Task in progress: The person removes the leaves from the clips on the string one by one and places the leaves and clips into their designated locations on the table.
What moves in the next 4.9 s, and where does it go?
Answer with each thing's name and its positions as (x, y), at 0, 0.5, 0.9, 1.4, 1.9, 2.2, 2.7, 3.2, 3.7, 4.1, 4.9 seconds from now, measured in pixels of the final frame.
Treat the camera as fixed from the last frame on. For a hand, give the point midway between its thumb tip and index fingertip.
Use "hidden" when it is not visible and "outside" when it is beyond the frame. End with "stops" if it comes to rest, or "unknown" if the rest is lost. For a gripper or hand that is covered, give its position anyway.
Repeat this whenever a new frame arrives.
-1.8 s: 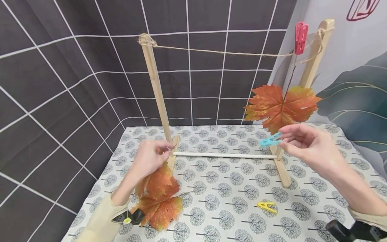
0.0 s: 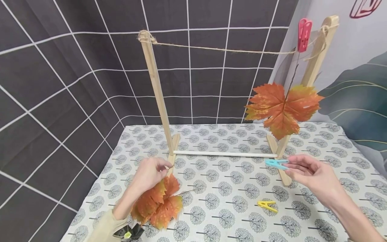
light blue clothespin: (276, 163) (277, 168) (277, 169) (277, 173) (275, 178) (274, 182) (272, 187) (271, 191) (270, 192) stops
orange maple leaf: (150, 199) (151, 201) (153, 201) (155, 201) (155, 202) (155, 203) (155, 204) (145, 193) stops
left hand: (171, 170) (174, 174) (176, 175) (178, 176) (180, 178) (181, 180) (183, 182) (184, 185) (184, 187) stops
right hand: (290, 167) (290, 172) (290, 173) (289, 178) (287, 185) (286, 188) (284, 192) (282, 195) stops

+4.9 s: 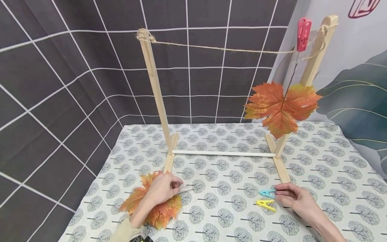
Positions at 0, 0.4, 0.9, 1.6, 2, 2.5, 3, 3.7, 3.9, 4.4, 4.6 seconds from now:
left hand: (183, 188) (185, 183) (193, 171) (204, 145) (211, 137) (220, 126) (227, 119) (245, 103) (251, 99) (261, 92) (264, 89)
right hand: (278, 194) (281, 189) (285, 176) (296, 158) (301, 151) (305, 142) (309, 129) (313, 111) (314, 105) (317, 89) (317, 84)

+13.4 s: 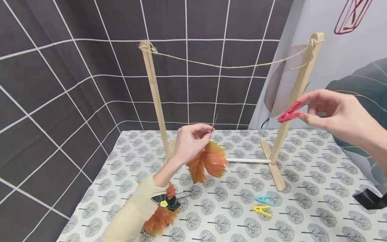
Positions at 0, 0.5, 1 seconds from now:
red clothespin: (290, 114) (291, 127) (293, 143)
orange maple leaf: (206, 160) (192, 166) (177, 174)
left hand: (214, 132) (202, 139) (191, 144)
right hand: (304, 111) (304, 126) (307, 144)

